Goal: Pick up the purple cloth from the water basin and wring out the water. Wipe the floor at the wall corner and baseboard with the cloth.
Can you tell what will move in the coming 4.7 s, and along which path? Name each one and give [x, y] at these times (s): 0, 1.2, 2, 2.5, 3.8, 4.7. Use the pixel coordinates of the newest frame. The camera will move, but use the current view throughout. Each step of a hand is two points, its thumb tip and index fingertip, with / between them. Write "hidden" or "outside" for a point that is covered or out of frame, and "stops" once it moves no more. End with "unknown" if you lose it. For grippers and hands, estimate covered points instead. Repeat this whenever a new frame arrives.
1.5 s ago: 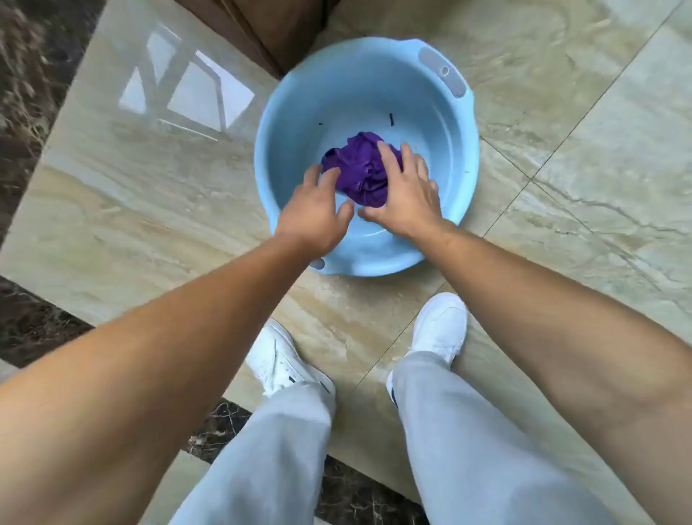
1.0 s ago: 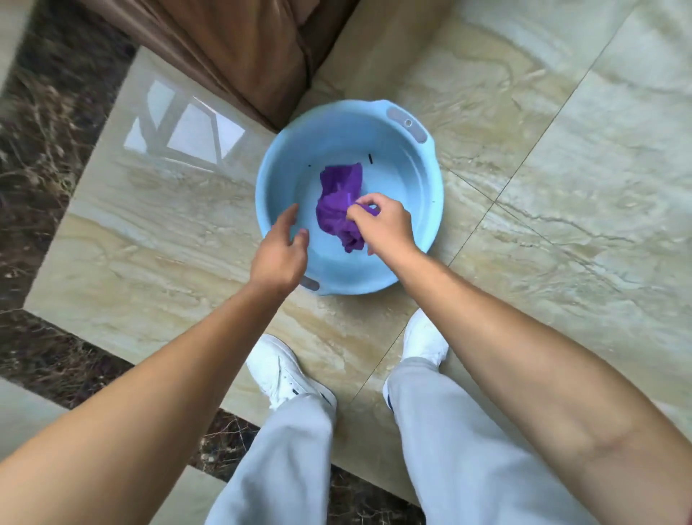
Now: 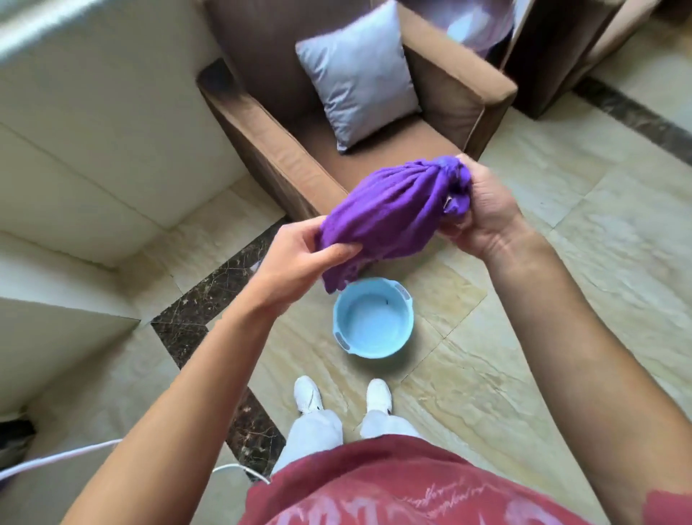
purple cloth: [391, 214] [74, 106] [143, 105] [205, 161] [225, 192] [218, 195]
left hand: [359, 249]/[353, 246] [54, 85]/[54, 78] [107, 106]/[99, 109] [188, 182]/[180, 173] [209, 224]/[198, 215] [191, 247]/[174, 241]
right hand: [438, 162]/[422, 165] [51, 76]/[90, 60] [142, 112]/[140, 94] [209, 166]/[205, 156] [218, 205]/[218, 192] [213, 204]/[211, 193]

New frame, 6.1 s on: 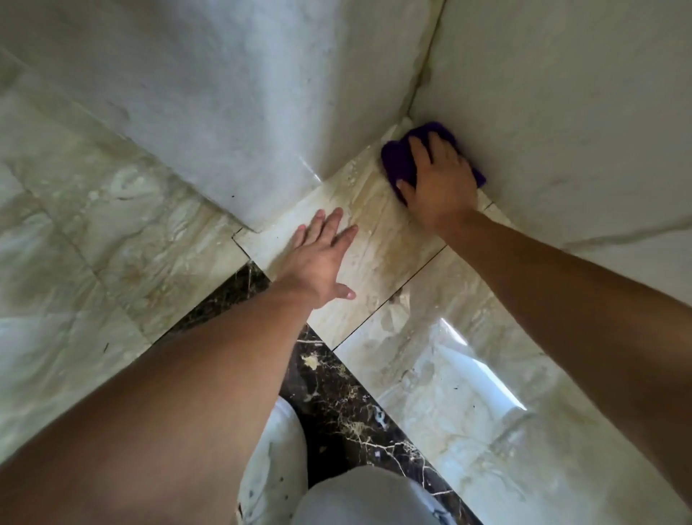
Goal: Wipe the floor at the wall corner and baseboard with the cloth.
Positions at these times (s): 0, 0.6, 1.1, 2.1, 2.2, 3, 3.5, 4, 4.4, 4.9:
purple cloth: [426, 160] [371, 178] [415, 149] [344, 210] [346, 213] [264, 259] [218, 264] [188, 222] [185, 222] [177, 214]
left hand: [353, 294]/[350, 219] [330, 298]/[314, 234] [307, 329]/[291, 247] [268, 315]/[247, 244] [235, 333]/[208, 264] [226, 351]/[185, 287] [148, 373]/[104, 317] [133, 324]/[80, 270] [133, 321]/[68, 259] [114, 314]/[69, 251]
right hand: [402, 178]/[419, 137] [334, 191]/[348, 165] [392, 145]/[412, 115] [330, 219]/[340, 170] [335, 213]/[360, 168] [262, 283]/[267, 240] [222, 287]/[220, 238] [188, 243]/[197, 196] [180, 244]/[196, 194] [183, 236]/[182, 190]

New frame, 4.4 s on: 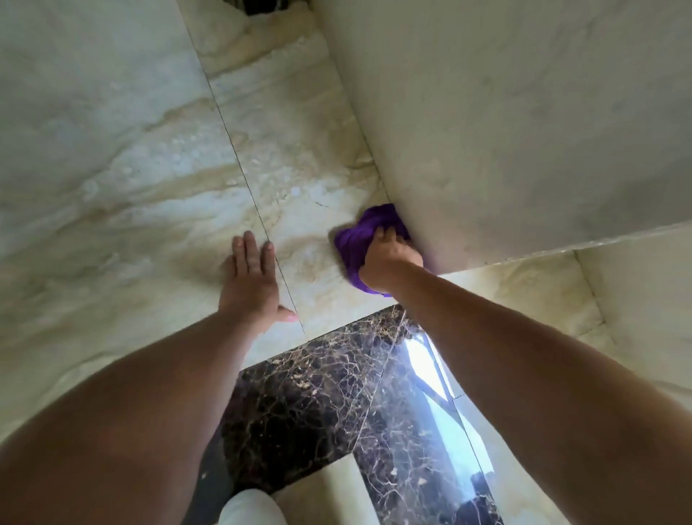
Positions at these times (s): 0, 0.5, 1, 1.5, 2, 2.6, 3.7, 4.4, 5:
purple cloth: [370, 246] [369, 237] [374, 226] [360, 182] [344, 161] [334, 134] [318, 100] [310, 64] [273, 52]
left hand: [298, 313]/[262, 239] [299, 307]/[267, 233] [316, 263]/[296, 183] [312, 267]/[292, 195] [307, 263]/[284, 180] [298, 265]/[282, 184] [253, 155]/[227, 85] [233, 141]/[213, 67] [225, 142]/[209, 69]
right hand: [363, 264]/[385, 226] [371, 259]/[377, 218] [361, 254]/[369, 216] [352, 207]/[356, 169] [331, 202]/[337, 156] [326, 166]/[333, 130] [308, 134]/[316, 96] [292, 74]/[308, 47] [263, 77]/[262, 44]

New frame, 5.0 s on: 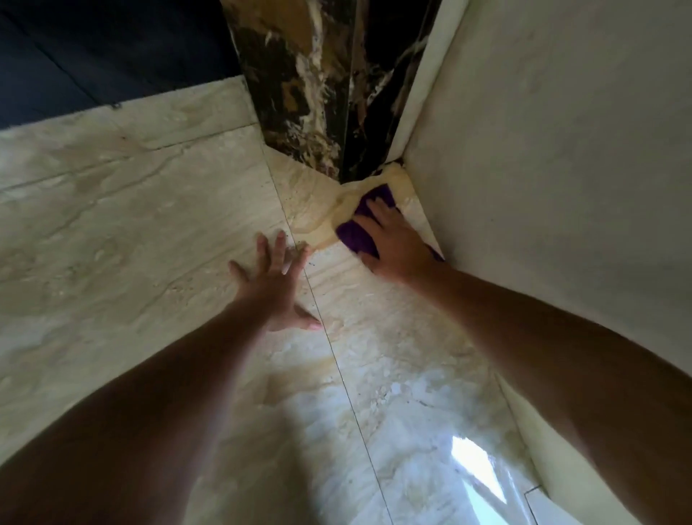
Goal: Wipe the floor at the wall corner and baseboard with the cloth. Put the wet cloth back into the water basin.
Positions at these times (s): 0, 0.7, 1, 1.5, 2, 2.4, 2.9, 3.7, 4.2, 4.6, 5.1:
purple cloth: [372, 224] [395, 182] [343, 212] [299, 194] [285, 173] [341, 199] [390, 188] [408, 271] [398, 231] [475, 189] hidden
left hand: [321, 329]/[304, 244] [251, 272]/[228, 194] [242, 275]/[218, 199] [248, 283]/[219, 201] [245, 282]/[220, 199] [241, 282]/[216, 198] [264, 302]/[234, 211] [264, 258]/[232, 210] [409, 149]/[400, 197] [507, 62]/[522, 167] unknown
right hand: [360, 251]/[359, 213] [372, 196]/[392, 160] [321, 229]/[333, 195] [283, 217]/[286, 177] [286, 203]/[270, 172] [346, 234]/[326, 203] [385, 212]/[383, 179] [405, 293]/[409, 275] [403, 242]/[365, 211] [501, 254]/[491, 110] unknown

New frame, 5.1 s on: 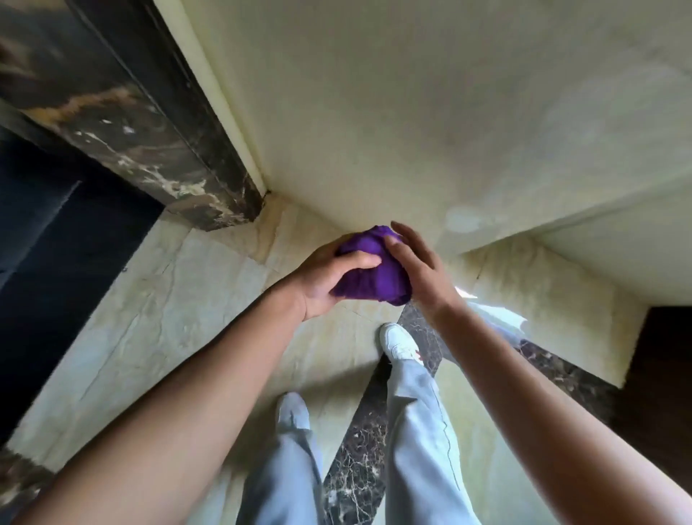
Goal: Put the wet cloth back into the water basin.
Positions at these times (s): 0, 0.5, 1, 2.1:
purple cloth: [373, 268] outside outside outside
left hand: [378, 263]/[384, 245] outside/[689, 508] outside outside
right hand: [389, 237]/[389, 223] outside outside outside

